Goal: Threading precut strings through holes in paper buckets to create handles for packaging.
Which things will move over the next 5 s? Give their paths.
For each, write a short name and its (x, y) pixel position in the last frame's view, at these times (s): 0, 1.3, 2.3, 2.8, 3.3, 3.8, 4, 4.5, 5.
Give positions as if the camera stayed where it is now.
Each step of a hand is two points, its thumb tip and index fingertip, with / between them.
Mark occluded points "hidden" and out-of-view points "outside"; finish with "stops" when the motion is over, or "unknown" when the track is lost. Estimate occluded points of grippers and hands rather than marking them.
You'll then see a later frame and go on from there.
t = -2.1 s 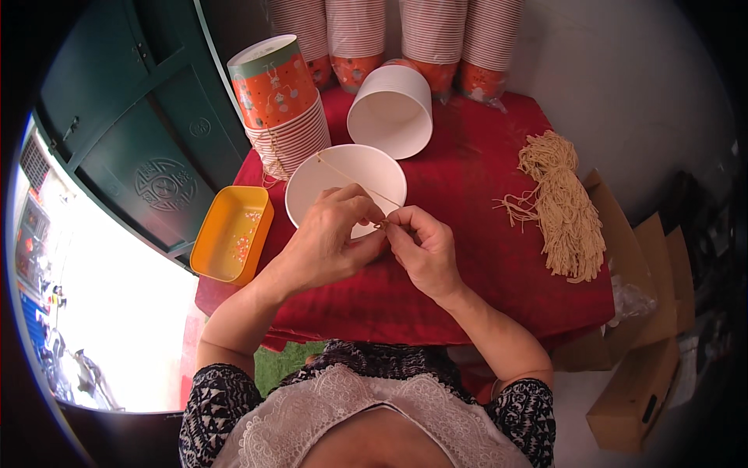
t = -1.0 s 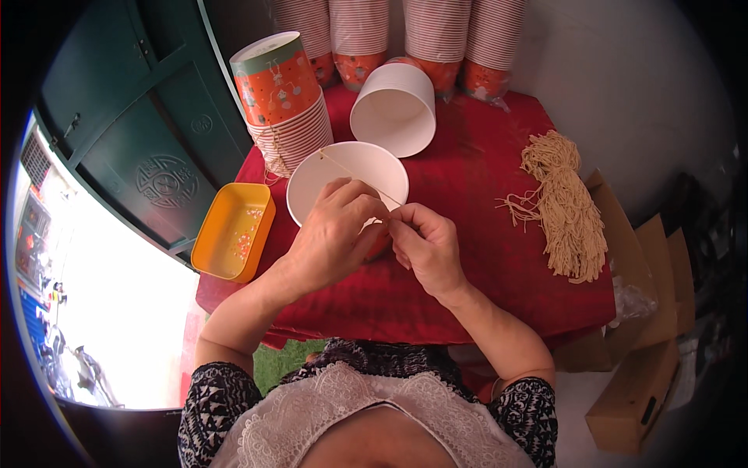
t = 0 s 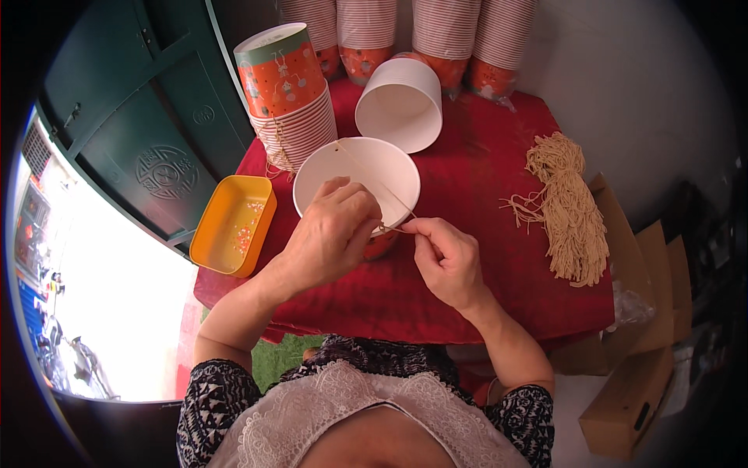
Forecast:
orange paper bucket: (358, 185) (377, 156) (184, 96) (202, 64) (252, 32) (278, 45) (280, 49) (284, 59) (287, 65)
tan string: (394, 195) (435, 166) (200, 167) (221, 125) (254, 90) (268, 110) (268, 113) (274, 123) (278, 129)
left hand: (371, 224)/(371, 218) (297, 218)/(276, 193) (133, 130)/(129, 133) (154, 66)/(153, 72) (209, 15)/(208, 17) (251, 13)/(249, 11) (257, 21)/(255, 17) (263, 31)/(262, 26) (269, 37)/(270, 31)
right hand: (418, 235)/(412, 228) (419, 207)/(431, 203) (432, 199)/(422, 190) (439, 208)/(431, 205) (435, 211)/(427, 209) stops

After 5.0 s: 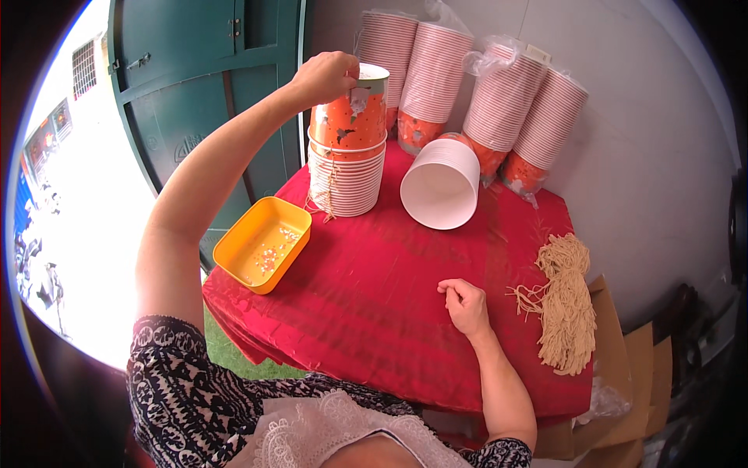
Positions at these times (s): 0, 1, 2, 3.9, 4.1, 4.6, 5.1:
left hand: (350, 83)/(352, 78) (350, 91)/(348, 86) (345, 125)/(349, 95) (408, 211)/(394, 210) (405, 203)/(396, 205) (405, 206)/(401, 210) (400, 196)/(400, 190)
right hand: (451, 286)/(442, 284) (450, 288)/(442, 284) (446, 285)/(440, 283) (458, 266)/(459, 259) (463, 232)/(476, 227) (473, 213)/(482, 215) (458, 230)/(462, 238)

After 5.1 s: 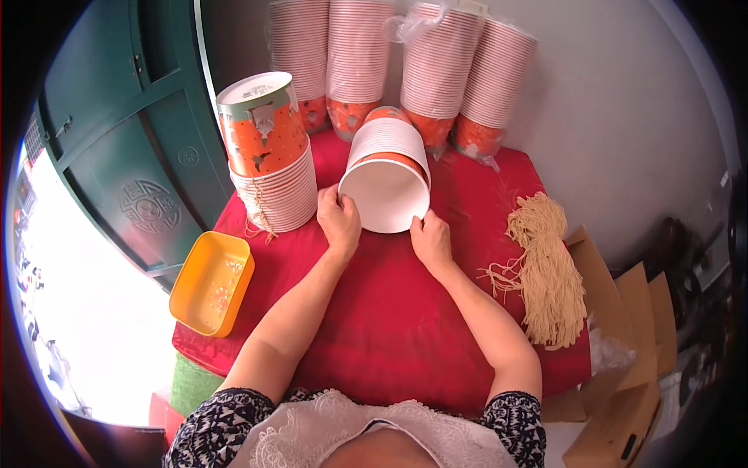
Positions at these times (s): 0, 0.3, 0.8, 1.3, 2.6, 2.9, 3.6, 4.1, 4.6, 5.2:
orange paper bucket: (383, 193) (386, 194) (428, 240) (419, 240) (406, 237) (409, 236) (414, 237) (413, 237) (413, 238) (372, 235)
left hand: (341, 194)/(341, 186) (342, 173)/(346, 162) (401, 201)/(410, 188) (395, 273)/(407, 238) (397, 289)/(395, 280) (396, 288)/(391, 281) (390, 288)/(387, 282) (384, 287)/(382, 284) (218, 257)/(216, 254) (275, 288)/(294, 244)
right hand: (413, 216)/(420, 223) (396, 268)/(400, 268) (396, 284)/(398, 278) (405, 288)/(408, 271) (403, 296)/(411, 288) (399, 297)/(407, 289) (398, 294)/(405, 287) (397, 295)/(404, 288) (391, 298)/(400, 285) (393, 293)/(393, 286)

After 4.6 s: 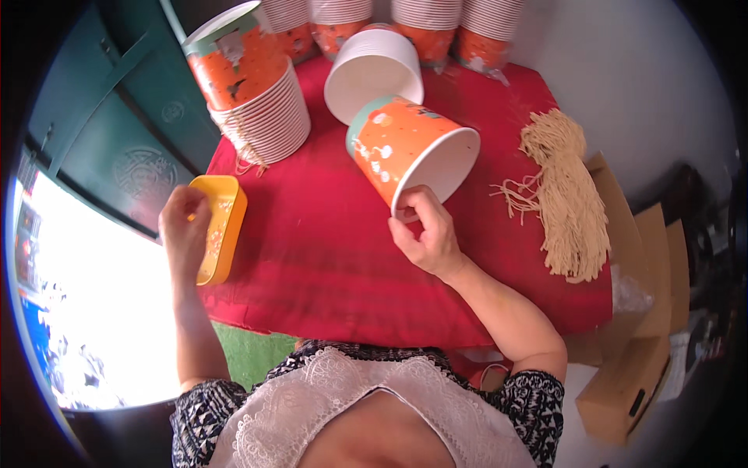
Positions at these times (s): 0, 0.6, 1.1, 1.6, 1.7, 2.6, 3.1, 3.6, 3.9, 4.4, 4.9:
orange paper bucket: (411, 152) (359, 150) (333, 169) stops
tan string: hidden hidden hidden (493, 196) (493, 197) (480, 229) (493, 221) (492, 219) (489, 217) (484, 215) (483, 213)
left hand: (204, 203)/(202, 202) (257, 223)/(268, 169) (332, 226)/(330, 219) (336, 226)/(331, 207) (333, 222)/(328, 202) (384, 255)/(375, 259) (341, 193)/(339, 195) (359, 182)/(367, 175) unknown
right hand: (392, 222)/(401, 206) (391, 214)/(390, 206) (497, 189)/(497, 186) (501, 196)/(503, 193) (501, 195)/(504, 193) (403, 258)/(408, 255) (415, 227)/(421, 229) (410, 201)/(417, 206) (407, 201)/(415, 206) (402, 198)/(408, 201) (397, 180)/(401, 197)

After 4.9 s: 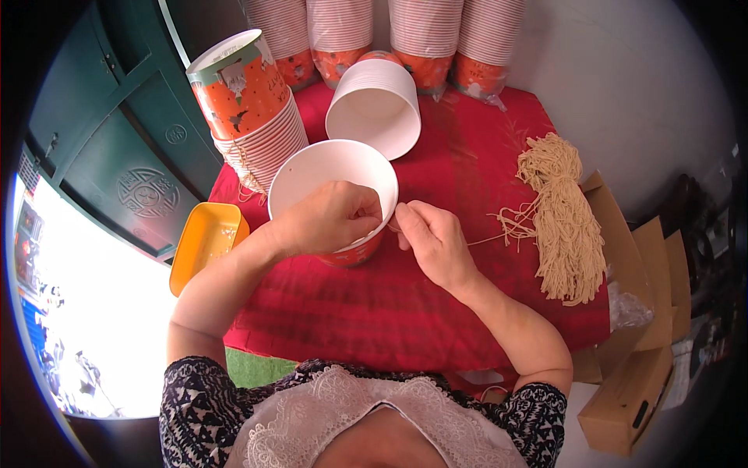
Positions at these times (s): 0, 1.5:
orange paper bucket: (334, 197) (358, 190)
right hand: (397, 211)/(400, 227) (408, 227)/(406, 225)

